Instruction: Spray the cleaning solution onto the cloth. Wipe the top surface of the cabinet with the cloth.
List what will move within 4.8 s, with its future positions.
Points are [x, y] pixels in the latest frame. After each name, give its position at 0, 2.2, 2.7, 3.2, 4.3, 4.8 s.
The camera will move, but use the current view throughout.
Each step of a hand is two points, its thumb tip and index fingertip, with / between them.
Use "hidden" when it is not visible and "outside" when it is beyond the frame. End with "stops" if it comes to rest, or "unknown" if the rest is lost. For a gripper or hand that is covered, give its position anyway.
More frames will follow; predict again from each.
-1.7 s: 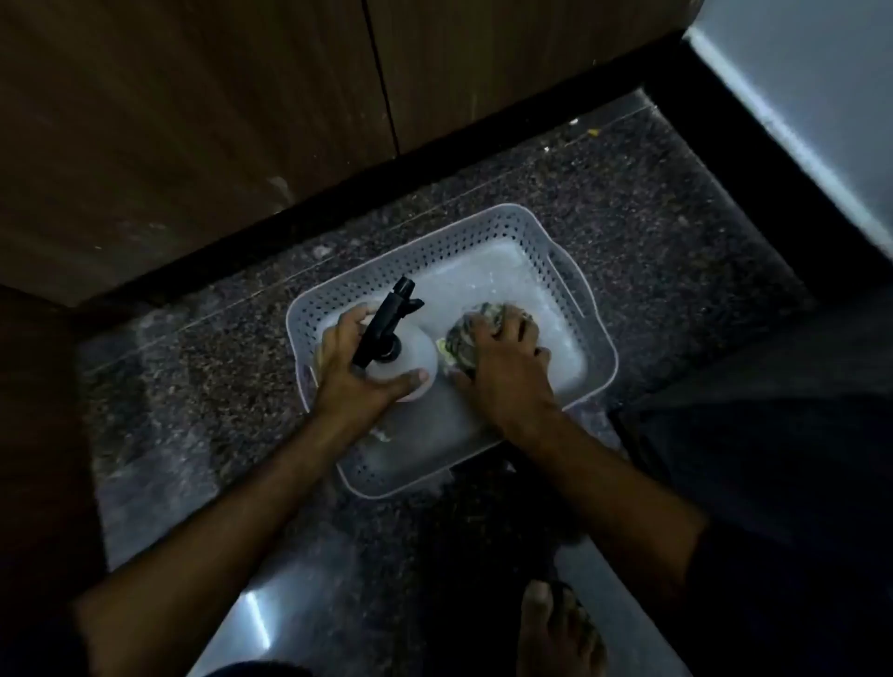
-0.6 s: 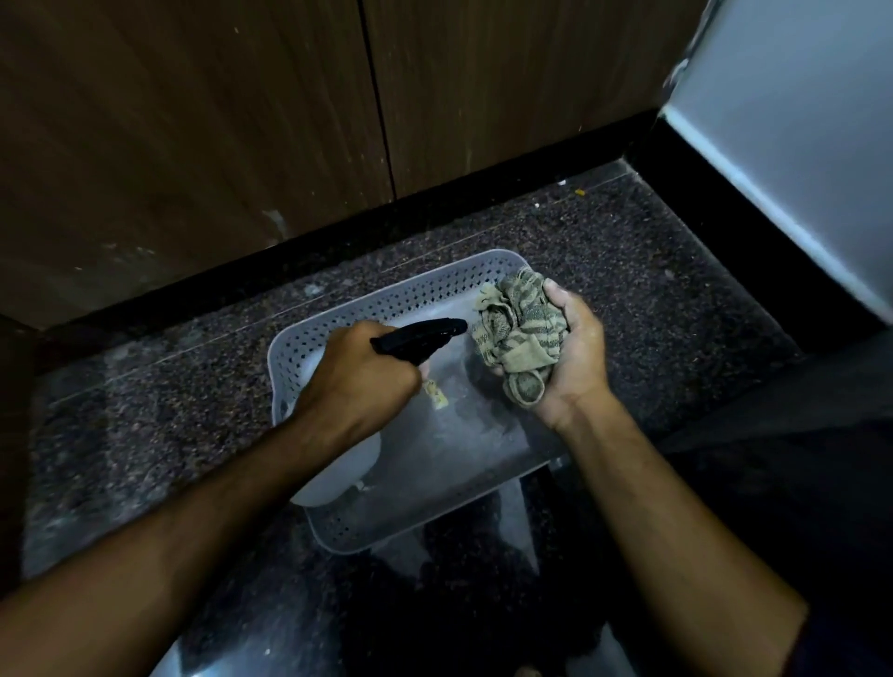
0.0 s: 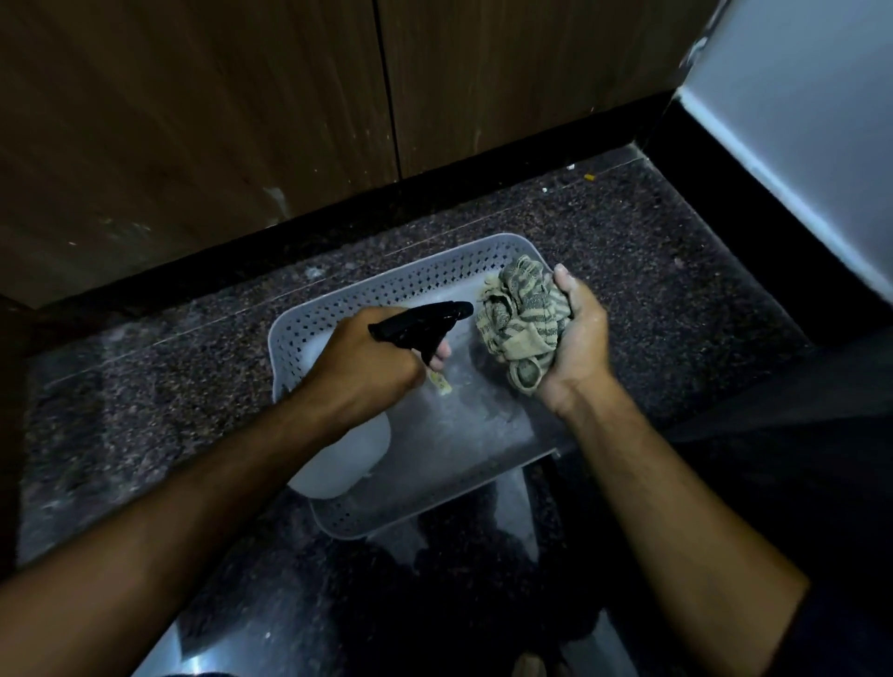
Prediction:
white spray bottle with black trigger: [354, 437] hidden [351, 447] [342, 475] [387, 353] [387, 353]
crumpled striped cloth: [522, 321] [504, 329] [501, 330] [508, 325] [721, 18] hidden
right hand: [551, 270]/[496, 279] [523, 279]/[476, 287] [522, 284]/[473, 291] [528, 277]/[483, 284] outside unknown

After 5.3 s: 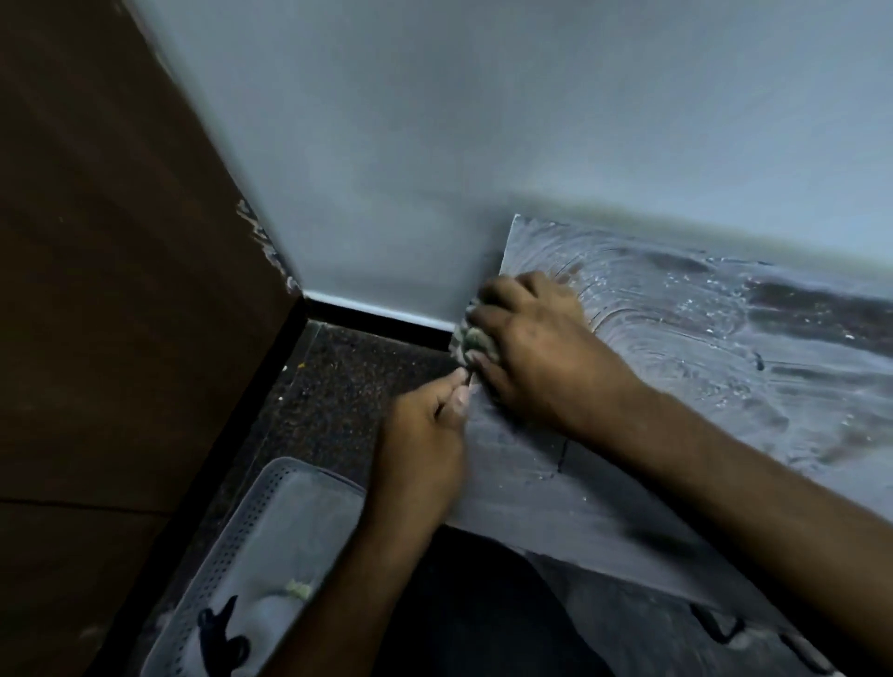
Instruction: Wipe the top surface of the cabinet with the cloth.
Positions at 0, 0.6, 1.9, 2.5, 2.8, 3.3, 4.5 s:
crumpled striped cloth: [474, 341] [490, 298] [500, 339] [496, 368] [474, 401] [490, 356] [455, 448]
left hand: [464, 383]/[492, 379] [482, 343]/[500, 350] [470, 342]/[476, 347] [437, 396]/[431, 356] [422, 424]/[436, 387] [418, 449]/[410, 393] [418, 439]/[435, 411]
right hand: [465, 346]/[473, 332] [495, 308]/[488, 284] [507, 353]/[491, 342] [499, 384]/[479, 361] [481, 409]/[462, 398] [489, 368]/[471, 344] [460, 453]/[443, 424]

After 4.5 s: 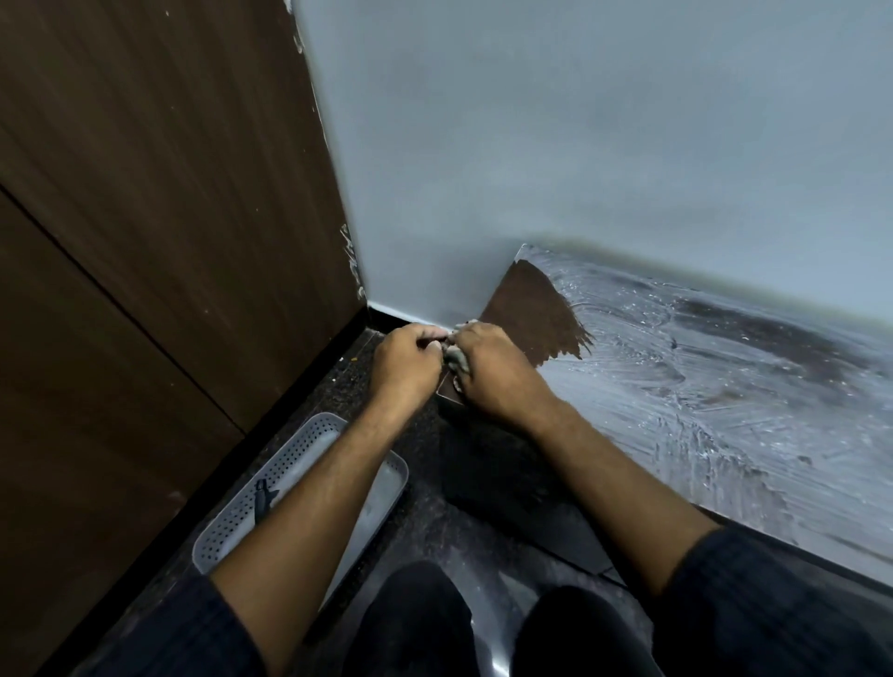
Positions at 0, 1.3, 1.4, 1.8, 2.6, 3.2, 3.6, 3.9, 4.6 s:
crumpled striped cloth: [455, 357] [534, 401] [544, 406] [507, 374] [535, 336] [455, 369] [495, 397] [546, 407] [598, 441]
left hand: [434, 342]/[447, 331] [510, 362]/[521, 342] [510, 363]/[521, 343] [490, 355]/[497, 332] [445, 355]/[455, 336] [424, 357]/[431, 335] [453, 362]/[465, 337] [520, 388]/[536, 371] [576, 420]/[587, 396]
right hand: [457, 357]/[450, 344] [540, 420]/[535, 391] [553, 423]/[545, 396] [507, 379]/[509, 354] [540, 342]/[535, 326] [467, 380]/[454, 367] [503, 424]/[495, 386] [548, 426]/[544, 389] [610, 469]/[601, 427]

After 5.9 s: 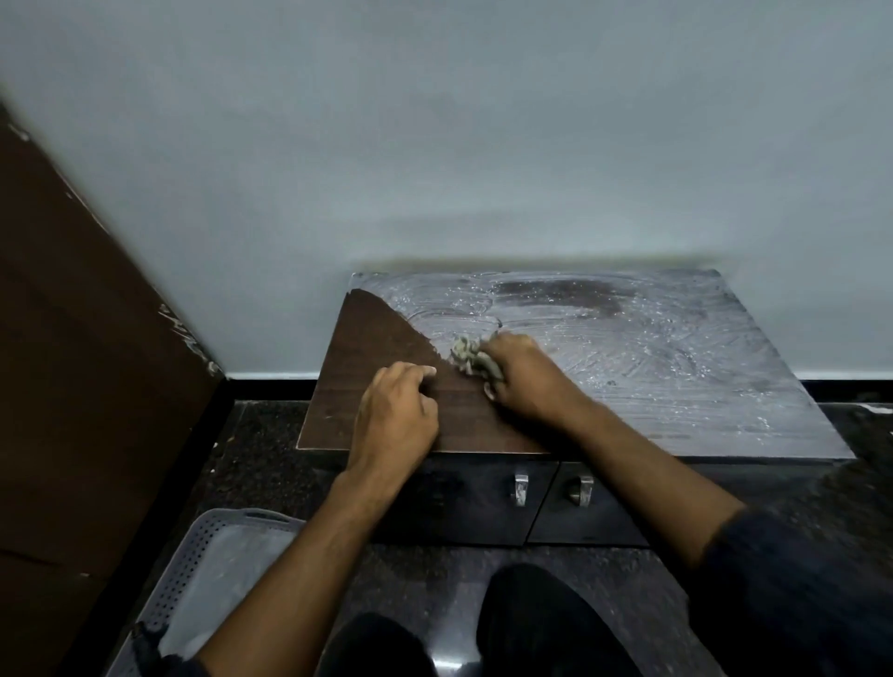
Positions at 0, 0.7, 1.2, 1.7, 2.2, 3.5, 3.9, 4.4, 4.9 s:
crumpled striped cloth: [476, 362] [447, 412] [456, 423] [436, 400] [433, 392] [420, 441] [452, 436] [328, 450] [332, 439]
left hand: [420, 395]/[430, 367] [405, 396]/[413, 367] [385, 398]/[402, 379] [371, 394]/[385, 376] [365, 405]/[384, 388] [379, 424]/[398, 402] [323, 448]/[340, 417] [266, 453]/[277, 411] [280, 415]/[290, 383]
right hand: [485, 374]/[478, 362] [464, 430]/[445, 408] [470, 441]/[451, 416] [448, 409]/[434, 390] [444, 399]/[435, 376] [430, 459]/[419, 427] [466, 461]/[450, 426] [346, 466]/[330, 434] [332, 451]/[316, 416]

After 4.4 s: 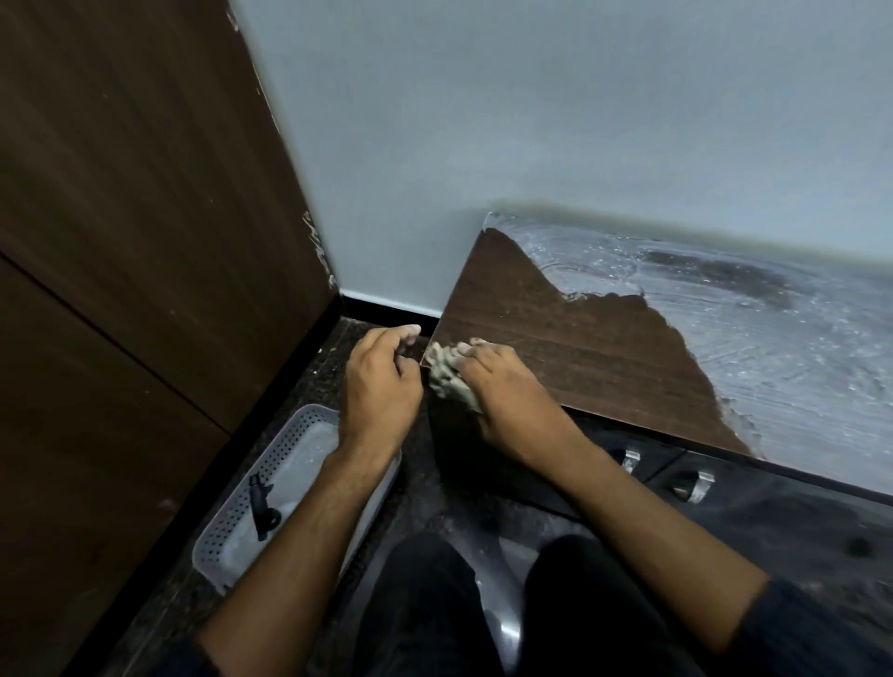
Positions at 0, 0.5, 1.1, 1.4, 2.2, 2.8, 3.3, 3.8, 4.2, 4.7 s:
crumpled striped cloth: [451, 374] [454, 365] [480, 275] [482, 267] [479, 246] [512, 323] [512, 358] [488, 335] [474, 280] [465, 262]
left hand: [400, 360]/[414, 325] [418, 329]/[431, 302] [456, 288]/[450, 260] [461, 264]/[461, 240] [462, 240]/[467, 214] [493, 268]/[507, 254] [484, 283]/[498, 271] [463, 286]/[475, 271] [432, 305]/[436, 288] [410, 294]/[420, 274]
right hand: [465, 393]/[454, 359] [453, 376]/[443, 340] [484, 288]/[484, 266] [487, 279]/[481, 265] [482, 258]/[475, 237] [510, 330]/[499, 311] [525, 379]/[503, 352] [489, 337]/[476, 328] [481, 296]/[475, 275] [476, 273]/[457, 266]

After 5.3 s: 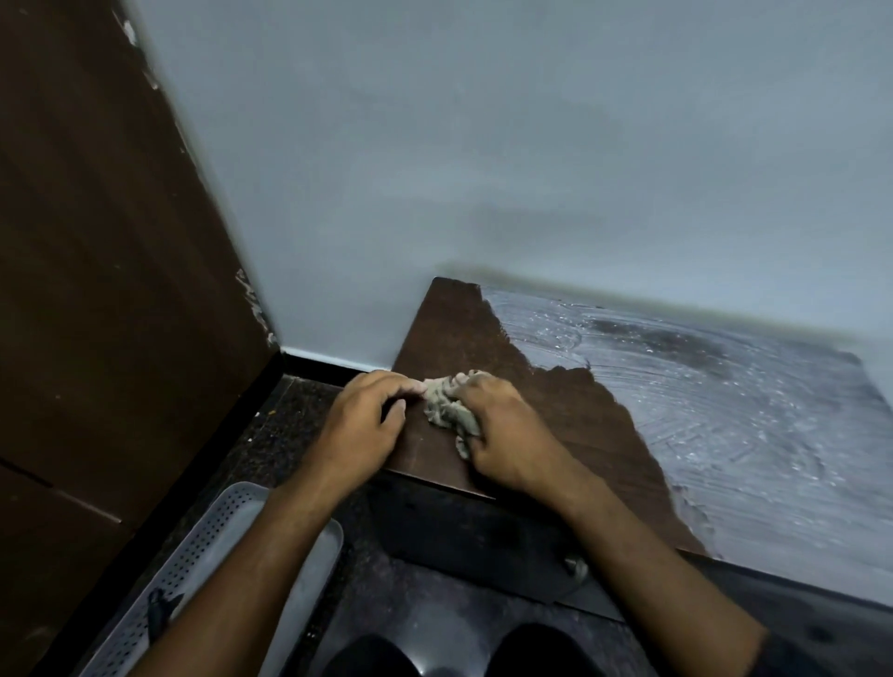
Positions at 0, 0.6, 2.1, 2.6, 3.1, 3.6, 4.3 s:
crumpled striped cloth: [452, 406] [527, 438] [600, 347] [585, 318] [580, 311] [509, 302] [525, 317]
left hand: [396, 403]/[422, 385] [493, 403]/[508, 381] [573, 376]/[581, 342] [549, 364]/[556, 336] [480, 351]/[481, 324] [465, 338]/[465, 313] [457, 339]/[457, 311]
right hand: [467, 430]/[451, 395] [536, 456]/[520, 428] [603, 367]/[607, 345] [589, 333]/[593, 320] [585, 325]/[589, 311] [510, 313]/[516, 303] [531, 331]/[527, 323]

